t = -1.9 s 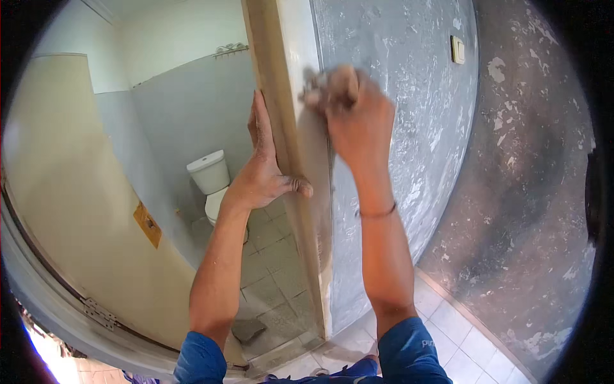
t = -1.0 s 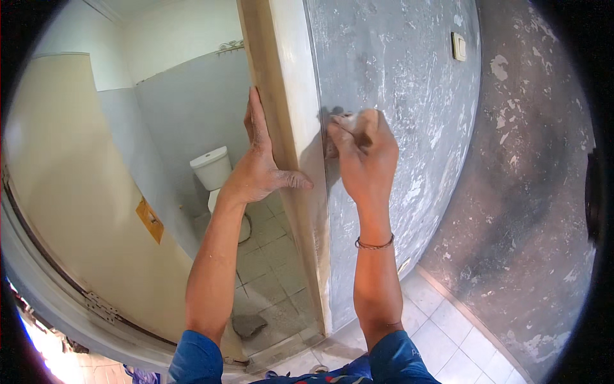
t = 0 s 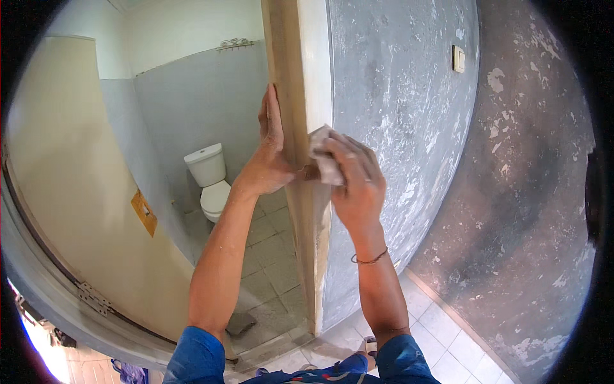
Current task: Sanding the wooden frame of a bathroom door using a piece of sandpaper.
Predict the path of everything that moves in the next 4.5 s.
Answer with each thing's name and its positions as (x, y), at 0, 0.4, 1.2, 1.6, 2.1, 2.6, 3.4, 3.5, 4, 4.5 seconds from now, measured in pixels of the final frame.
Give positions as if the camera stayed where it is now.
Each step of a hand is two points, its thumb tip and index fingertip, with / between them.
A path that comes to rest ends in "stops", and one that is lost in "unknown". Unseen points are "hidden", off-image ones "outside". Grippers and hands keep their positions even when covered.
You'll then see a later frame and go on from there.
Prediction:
folded piece of sandpaper: (325, 156) (337, 127) (323, 124) (338, 123) (328, 123) (324, 104) (309, 106) (312, 139) (306, 115) (317, 86)
left hand: (319, 181)/(264, 85) (322, 182)/(265, 89) (322, 178)/(267, 88) (326, 182)/(267, 90) (318, 181)/(265, 91) (297, 135)/(270, 90) (294, 132)/(272, 97) (295, 130)/(274, 97) (291, 130)/(268, 98) (291, 128)/(267, 97)
right hand: (334, 165)/(330, 141) (331, 129)/(353, 113) (319, 144)/(334, 114) (341, 123)/(348, 107) (317, 137)/(329, 110) (325, 124)/(325, 104) (306, 127)/(307, 109) (315, 156)/(311, 143) (307, 133)/(305, 119) (319, 114)/(320, 97)

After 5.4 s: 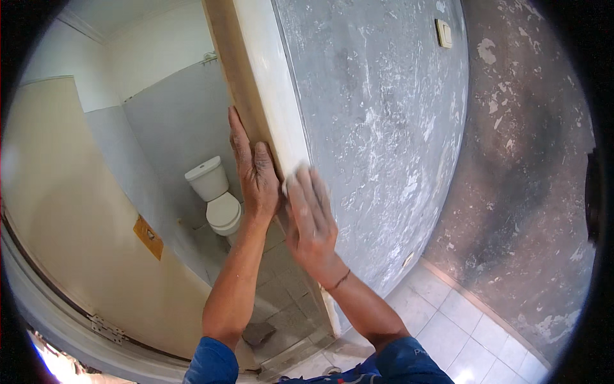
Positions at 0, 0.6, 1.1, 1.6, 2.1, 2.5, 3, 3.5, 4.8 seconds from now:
folded piece of sandpaper: (295, 179) (294, 137) (304, 156) (305, 145) (309, 205) (299, 207) (301, 222) (307, 220) (309, 226)
left hand: (256, 139)/(228, 111) (255, 141)/(229, 110) (256, 139)/(230, 110) (256, 137)/(228, 111) (261, 145)/(224, 109) (262, 143)/(223, 109) (261, 141)/(219, 109) (299, 156)/(221, 112) (291, 155)/(220, 111)
right hand: (292, 199)/(293, 174) (291, 165)/(294, 137) (304, 179)/(307, 158) (309, 170)/(307, 149) (307, 226)/(310, 210) (294, 232)/(296, 215) (293, 239)/(299, 222) (295, 245)/(306, 224) (295, 243)/(305, 227)

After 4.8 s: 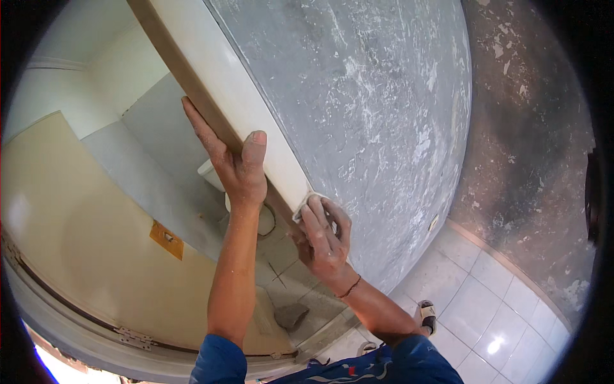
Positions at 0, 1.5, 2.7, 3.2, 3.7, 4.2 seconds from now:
folded piece of sandpaper: (308, 205) (311, 209) (304, 201) (307, 192) (313, 204) (306, 190)
left hand: (261, 131)/(183, 104) (274, 193)/(216, 159) (277, 192)/(222, 156) (273, 192)/(219, 155) (272, 189)/(218, 157) (267, 192)/(219, 158)
right hand: (297, 225)/(302, 207) (306, 227)/(308, 211) (305, 215)/(305, 202) (299, 214)/(300, 197) (303, 221)/(304, 206) (301, 218)/(302, 201)

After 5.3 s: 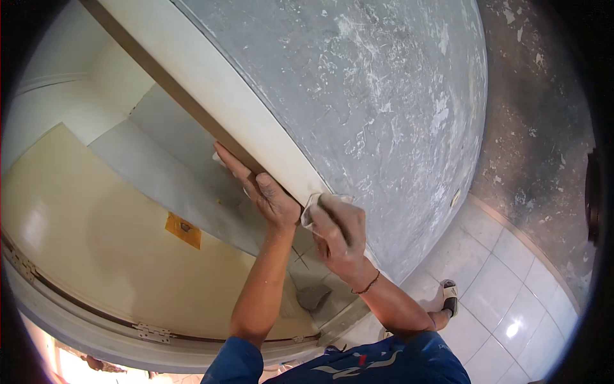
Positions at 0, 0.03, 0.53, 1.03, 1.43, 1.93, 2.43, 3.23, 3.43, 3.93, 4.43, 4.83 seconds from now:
folded piece of sandpaper: (319, 208) (316, 213) (315, 211) (294, 198) (286, 186) (293, 195) (291, 196) (342, 243) (349, 252) (353, 257) (361, 266) (359, 268)
left hand: (258, 174)/(208, 148) (259, 174)/(209, 147) (261, 177)/(215, 144) (263, 173)/(223, 142) (291, 162)/(234, 141) (265, 170)/(228, 141) (263, 171)/(230, 141) (352, 267)/(324, 232) (368, 282)/(335, 236) (353, 265)/(344, 257) (354, 272)/(353, 262) (348, 276)/(349, 262)
right hand: (314, 224)/(314, 209) (314, 222)/(316, 205) (319, 215)/(318, 200) (304, 204)/(291, 184) (299, 195)/(283, 174) (304, 201)/(291, 183) (308, 205)/(289, 182) (340, 243)/(351, 241) (343, 257)/(347, 240) (357, 257)/(363, 223) (350, 279)/(358, 252) (360, 276)/(368, 258)

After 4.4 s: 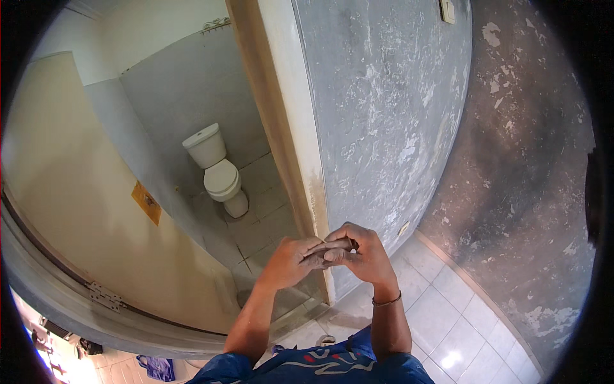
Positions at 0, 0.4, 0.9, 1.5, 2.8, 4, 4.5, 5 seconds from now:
folded piece of sandpaper: (331, 249) (328, 250) (320, 234) (322, 170) (323, 161) (331, 162) (324, 168) (323, 125)
left hand: (323, 254)/(323, 246) (320, 255)/(322, 243) (314, 225)/(315, 221) (277, 141)/(266, 114) (329, 207)/(279, 126) (322, 186)/(278, 121) stops
right hand: (323, 256)/(330, 236) (328, 259)/(336, 244) (319, 232)/(320, 212) (310, 174)/(318, 169) (325, 163)/(329, 157) (316, 163)/(326, 154) (310, 169)/(316, 163) (315, 129)/(316, 126)

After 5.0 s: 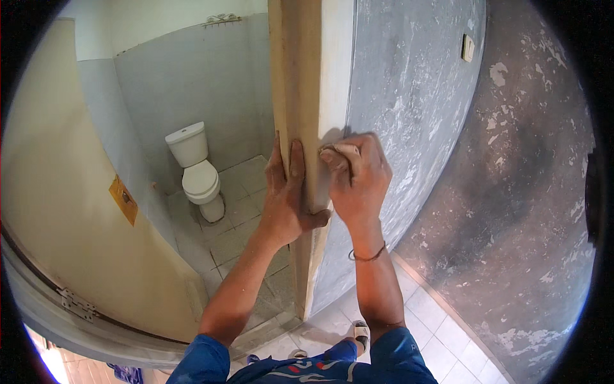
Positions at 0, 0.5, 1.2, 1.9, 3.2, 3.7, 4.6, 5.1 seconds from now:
folded piece of sandpaper: (344, 153) (336, 176) (329, 136) (343, 134) (333, 159) (348, 137) (335, 183) (333, 182)
left hand: (325, 213)/(290, 140) (322, 217)/(285, 141) (318, 218)/(300, 143) (321, 221)/(294, 142) (317, 218)/(288, 142) (322, 221)/(291, 142) (324, 199)/(290, 134) (324, 201)/(292, 132)
right hand: (333, 155)/(337, 153) (326, 176)/(331, 173) (315, 140)/(327, 136) (315, 135)/(343, 137) (313, 148)/(329, 152) (328, 136)/(344, 144) (340, 174)/(332, 167) (331, 180)/(329, 166)

